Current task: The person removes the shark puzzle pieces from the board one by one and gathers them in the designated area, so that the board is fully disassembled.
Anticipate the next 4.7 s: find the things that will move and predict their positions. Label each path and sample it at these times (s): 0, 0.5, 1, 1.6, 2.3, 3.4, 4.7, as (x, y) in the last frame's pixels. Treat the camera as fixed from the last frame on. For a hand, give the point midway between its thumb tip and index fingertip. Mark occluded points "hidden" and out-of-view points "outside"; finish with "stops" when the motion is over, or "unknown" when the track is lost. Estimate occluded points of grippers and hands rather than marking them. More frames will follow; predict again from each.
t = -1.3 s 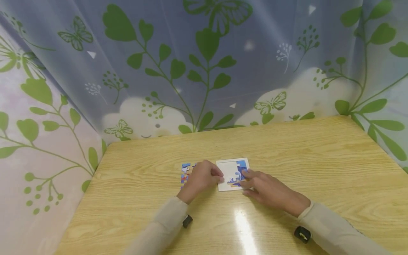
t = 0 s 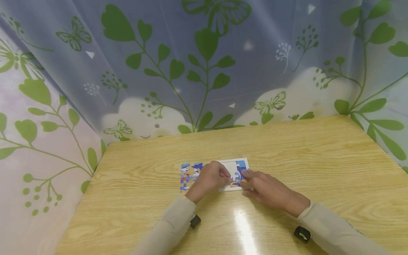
blue, white and orange puzzle piece: (234, 181) (232, 181) (219, 181) (202, 187) (198, 190) stops
left hand: (229, 177) (226, 176) (214, 176) (197, 183) (194, 185) (225, 170) (236, 165)

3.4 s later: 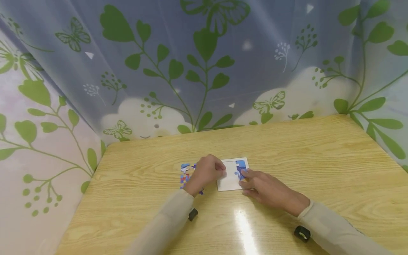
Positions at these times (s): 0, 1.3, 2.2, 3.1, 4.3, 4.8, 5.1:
light blue corner puzzle piece: (240, 164) (240, 163) (226, 163) (208, 168) hidden hidden hidden
left hand: (224, 170) (236, 165) (222, 164) (205, 169) (224, 169) (233, 171) (234, 172)

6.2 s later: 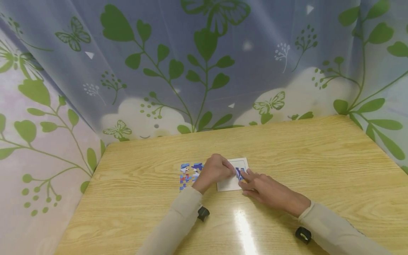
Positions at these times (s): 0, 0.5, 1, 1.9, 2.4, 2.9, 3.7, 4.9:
dark blue and white edge puzzle piece: (240, 172) (239, 172) (228, 168) (210, 178) (211, 180) stops
left hand: (232, 170) (231, 170) (221, 167) (204, 178) (205, 179) (217, 175) (236, 176) (236, 175)

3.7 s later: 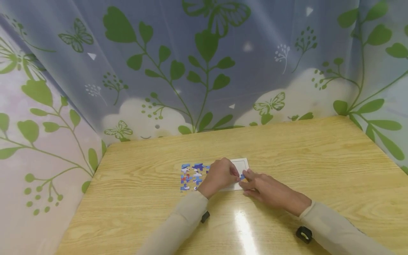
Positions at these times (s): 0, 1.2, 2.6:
orange and blue corner puzzle piece: (243, 180) (244, 180) (212, 193)
left hand: (237, 176) (237, 175) (208, 187)

